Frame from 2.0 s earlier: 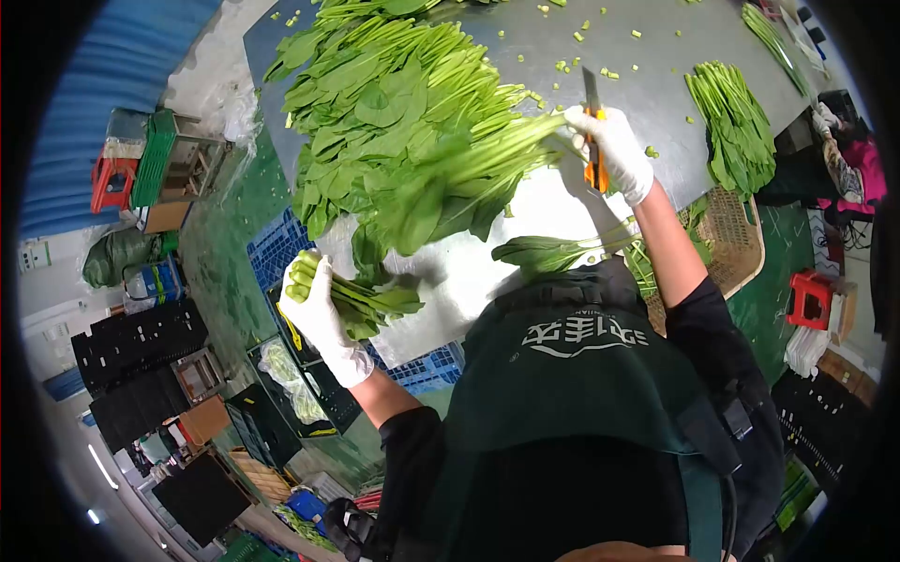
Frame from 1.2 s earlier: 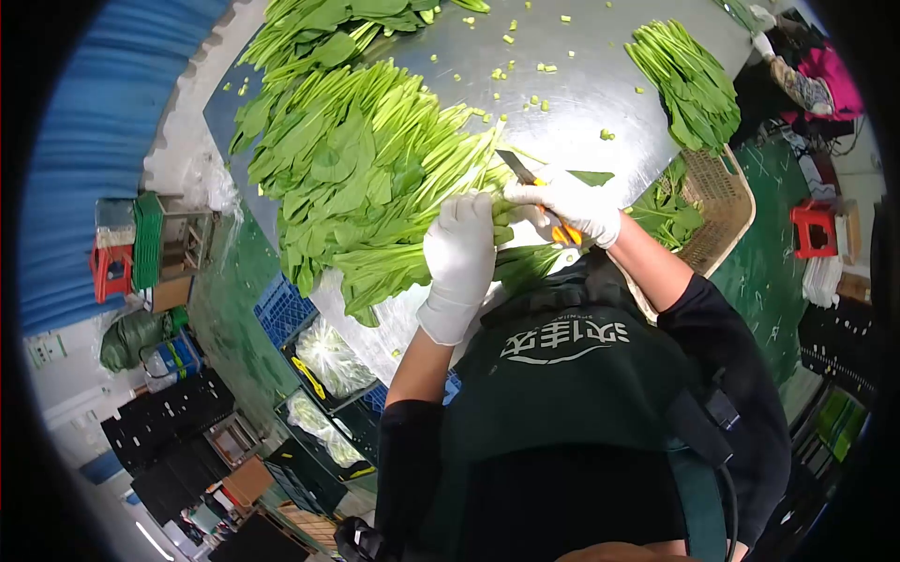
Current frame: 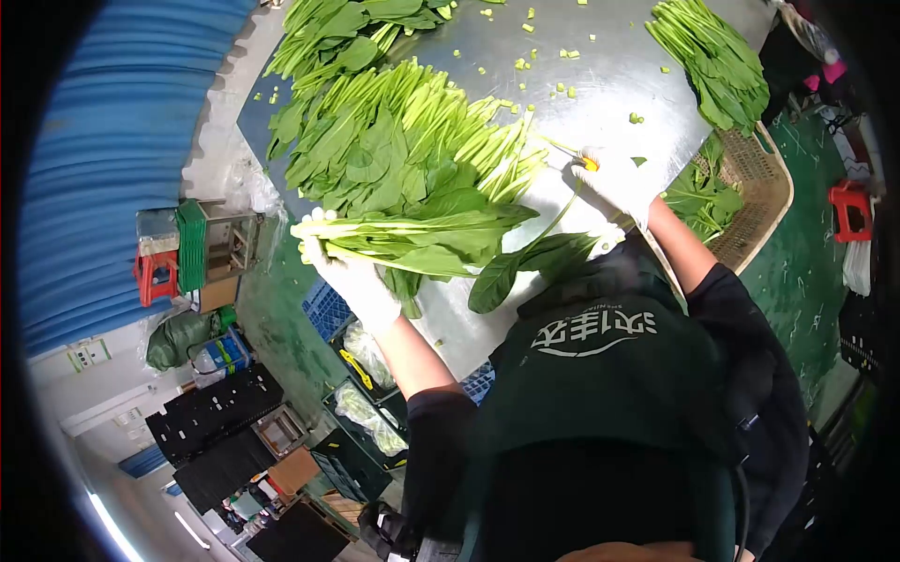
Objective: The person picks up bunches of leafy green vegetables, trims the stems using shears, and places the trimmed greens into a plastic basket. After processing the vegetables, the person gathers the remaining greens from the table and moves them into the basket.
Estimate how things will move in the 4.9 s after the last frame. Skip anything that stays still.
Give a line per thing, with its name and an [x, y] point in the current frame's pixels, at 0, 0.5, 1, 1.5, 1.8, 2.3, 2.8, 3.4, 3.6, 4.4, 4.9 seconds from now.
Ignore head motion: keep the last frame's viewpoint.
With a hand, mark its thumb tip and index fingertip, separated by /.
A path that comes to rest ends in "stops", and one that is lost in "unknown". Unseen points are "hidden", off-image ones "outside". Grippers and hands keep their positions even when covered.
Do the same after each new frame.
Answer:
orange-handled knife: [586, 162] [549, 186] [736, 43] [627, 188] [606, 209] [724, 186] [576, 189] [594, 205] [562, 171] [517, 203] [528, 126]
bunch of leafy greens: [408, 235] [548, 197] [723, 43] [734, 52] hidden hidden hidden hidden hidden hidden hidden
small bunch of leafy greens: hidden hidden hidden hidden hidden hidden [491, 232] [484, 241] [456, 244] [510, 235] [508, 264]
handful of loose leaves: [551, 254] [551, 254] [551, 254] [551, 254] [548, 248] [666, 204] [686, 207] hidden hidden hidden hidden
left hand: [309, 236]/[304, 223] [493, 148]/[488, 134] [494, 211]/[495, 204] [532, 256]/[528, 250] [516, 257]/[512, 247] [490, 200]/[489, 197] [497, 201]/[491, 193] [478, 215]/[480, 207] [397, 225]/[406, 208] [463, 207]/[468, 194] [507, 246]/[498, 227]
right hand: [574, 171]/[584, 168] [542, 221]/[525, 192] [713, 39]/[720, 23] [611, 195]/[597, 158] [578, 220]/[563, 200] [720, 188]/[713, 171] [562, 194]/[554, 174] [583, 211]/[584, 202] [556, 181]/[554, 171] [498, 224]/[497, 218] [520, 132]/[519, 124]

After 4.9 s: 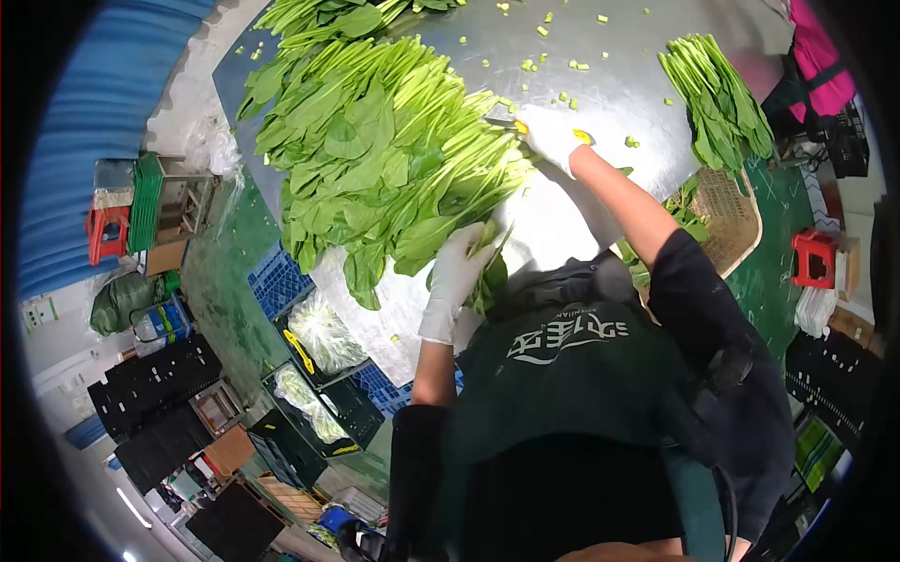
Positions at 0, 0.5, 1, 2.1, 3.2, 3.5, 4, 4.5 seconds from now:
orange-handled knife: [527, 129] [611, 188] [603, 209] [590, 165] [570, 160] [600, 198] [586, 207] [583, 207]
small bunch of leafy greens: [485, 267] [430, 272] [489, 193] [441, 262] [398, 321] [415, 280] [489, 241] [435, 244]
left hand: [488, 249]/[480, 227] [399, 217]/[401, 215] [481, 140]/[478, 140] [445, 228]/[437, 219] [441, 261]/[433, 260] [427, 256]/[420, 247] [521, 208]/[522, 187] [435, 194]/[424, 182]
right hand: [518, 134]/[517, 125] [591, 177]/[587, 179] [584, 213]/[585, 196] [578, 169]/[577, 170] [551, 175]/[551, 170] [580, 158]/[575, 159] [556, 190]/[547, 193] [563, 203]/[560, 208]

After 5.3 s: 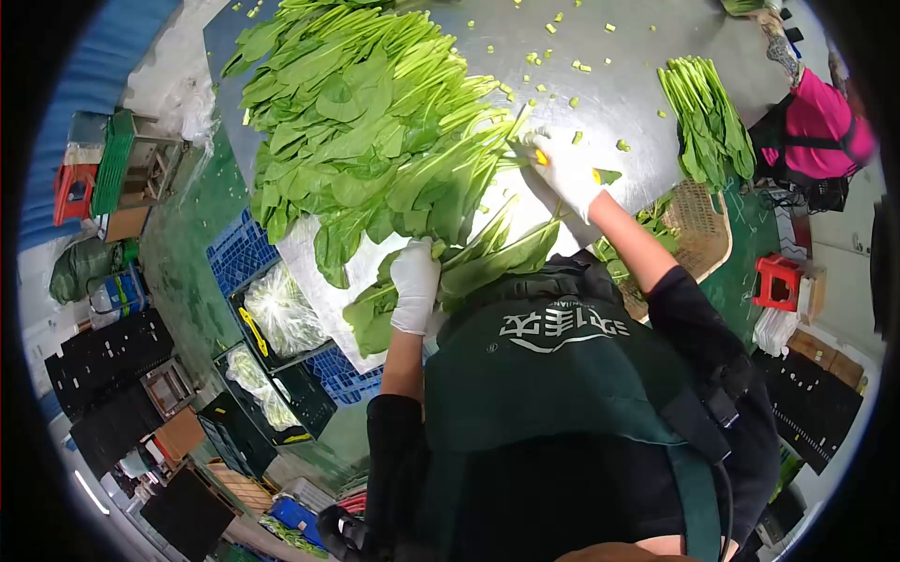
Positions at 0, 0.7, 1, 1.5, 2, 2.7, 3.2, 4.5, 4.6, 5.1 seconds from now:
orange-handled knife: [543, 157] [515, 179] [576, 163] [539, 213] [557, 239] [714, 239] [732, 116] [586, 148] [564, 149] [656, 194]
small bunch of leafy greens: [387, 295] [385, 241] [401, 277] [368, 287] [405, 289] [627, 207] [729, 115] hidden hidden hidden
bundle of loose leaves: [499, 263] [499, 263] [499, 263] [478, 251] [503, 253] [674, 242] [712, 229] hidden hidden hidden
left hand: [434, 257]/[428, 246] [446, 192]/[435, 177] [464, 257]/[468, 246] [396, 247]/[385, 232] [463, 258]/[466, 246] [642, 122]/[638, 119] [632, 155]/[627, 144] [383, 93]/[336, 68] [379, 92]/[348, 76] [521, 42]/[506, 11]
right hand: [537, 168]/[534, 160] [518, 181]/[516, 176] [549, 173]/[549, 165] [531, 243]/[511, 204] [549, 247]/[536, 227] [699, 230]/[698, 214] [725, 115]/[726, 104] [575, 152]/[578, 130] [558, 151]/[558, 138] [643, 195]/[657, 187]

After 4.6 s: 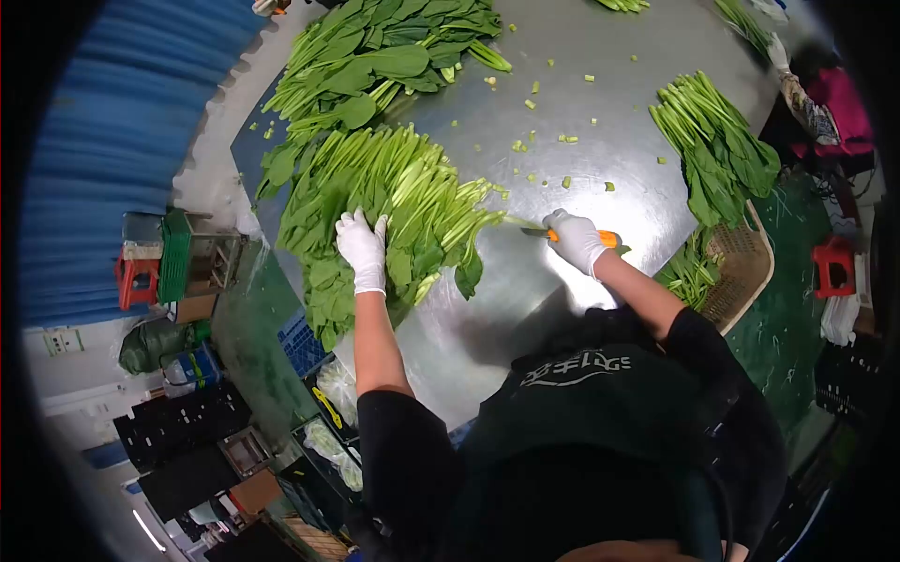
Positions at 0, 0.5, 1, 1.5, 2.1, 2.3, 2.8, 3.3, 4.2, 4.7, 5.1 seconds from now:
orange-handled knife: [562, 236] [667, 253] [673, 248] [674, 248] [676, 249] [679, 243] [692, 161] [705, 260] [586, 296] [584, 299] [593, 286]
large handful of leafy greens: hidden hidden hidden hidden hidden hidden hidden hidden [396, 244] [402, 234] [435, 241]
left hand: [385, 220]/[355, 210] [496, 138]/[473, 110] [581, 130]/[577, 102] [617, 72]/[619, 65] [641, 150]/[650, 129] [615, 141]/[614, 119] [668, 231]/[674, 205] [661, 275]/[662, 255] [359, 244]/[306, 193] [347, 214]/[340, 194] [400, 300]/[398, 269]
right hand: [557, 240]/[555, 226] [654, 257]/[668, 244] [653, 253]/[672, 244] [655, 250]/[672, 242] [657, 248]/[672, 243] [667, 240]/[676, 232] [691, 165]/[689, 153] [693, 256]/[697, 242] [577, 302]/[576, 285] [576, 302]/[578, 288] [572, 275]/[566, 268]

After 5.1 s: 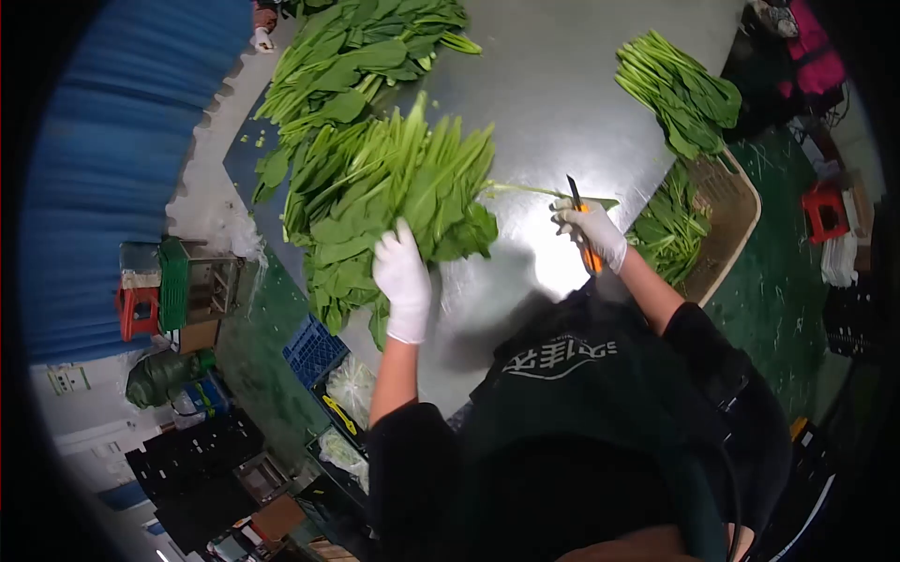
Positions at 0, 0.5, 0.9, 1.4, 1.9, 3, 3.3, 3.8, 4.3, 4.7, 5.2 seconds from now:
orange-handled knife: [584, 222] [571, 218] [555, 211] [603, 187] [603, 213] [686, 223] [629, 211] [545, 219] [486, 157] [477, 169] [514, 198]
bunch of long-stemmed greens: hidden hidden hidden [478, 201] [546, 246] [505, 253] [510, 244] [503, 242] [375, 299] [372, 300] [457, 254]
large handful of leafy greens: [429, 190] [476, 266] [476, 266] [476, 266] hidden hidden hidden hidden hidden hidden hidden
left hand: [402, 254]/[398, 220] [448, 335]/[427, 312] [426, 326]/[414, 320] [459, 296]/[442, 282] [559, 231]/[547, 220] [507, 218]/[500, 217] [521, 209]/[513, 201] [517, 226]/[505, 217] [376, 269]/[366, 266] [379, 282]/[374, 279] [457, 229]/[451, 216]
right hand: [562, 213]/[556, 209] [562, 227]/[562, 217] [548, 226]/[549, 217] [587, 170]/[583, 170] [576, 210]/[577, 206] [681, 225]/[681, 216] [619, 217]/[620, 202] [538, 222]/[533, 212] [477, 172]/[477, 171] [451, 176]/[455, 176] [493, 215]/[492, 211]

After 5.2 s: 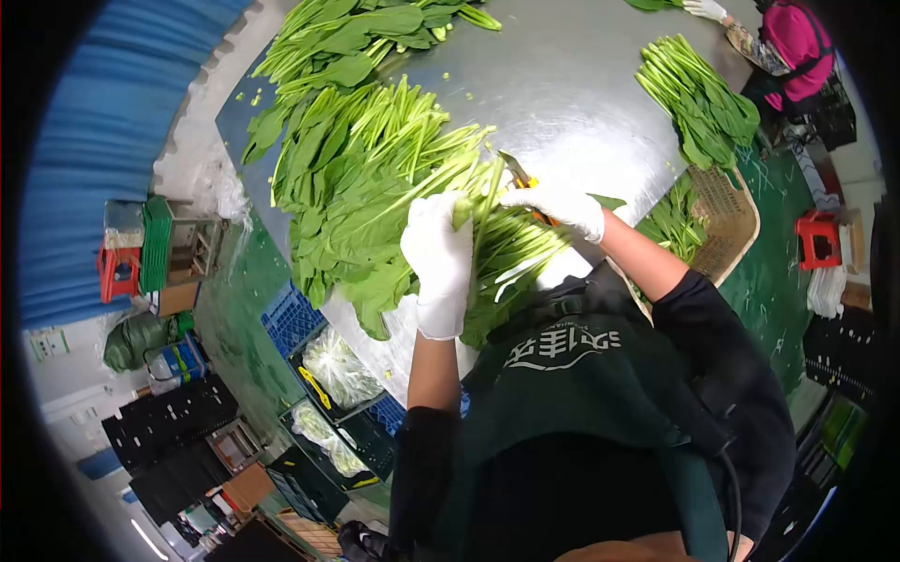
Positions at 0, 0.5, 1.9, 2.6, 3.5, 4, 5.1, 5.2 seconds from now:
orange-handled knife: [527, 185] [564, 181] [727, 183] [489, 194] [490, 154] [511, 181] [529, 164] [673, 160]
bunch of long-stemmed greens: [461, 239] [484, 237] [451, 200] [439, 231] [311, 327] [466, 231] [379, 268] [337, 282]
left hand: [464, 212]/[460, 197] [504, 215]/[488, 205] [452, 164]/[440, 151] [451, 208]/[440, 194] [253, 338]/[233, 320] [476, 212]/[461, 193] [347, 241]/[321, 231] [247, 305]/[226, 291]
right hand: [504, 201]/[502, 196] [542, 190]/[536, 169] [702, 187]/[707, 182] [486, 196]/[482, 185] [473, 167]/[472, 159] [484, 200]/[479, 189] [495, 171]/[492, 180] [634, 158]/[630, 161]

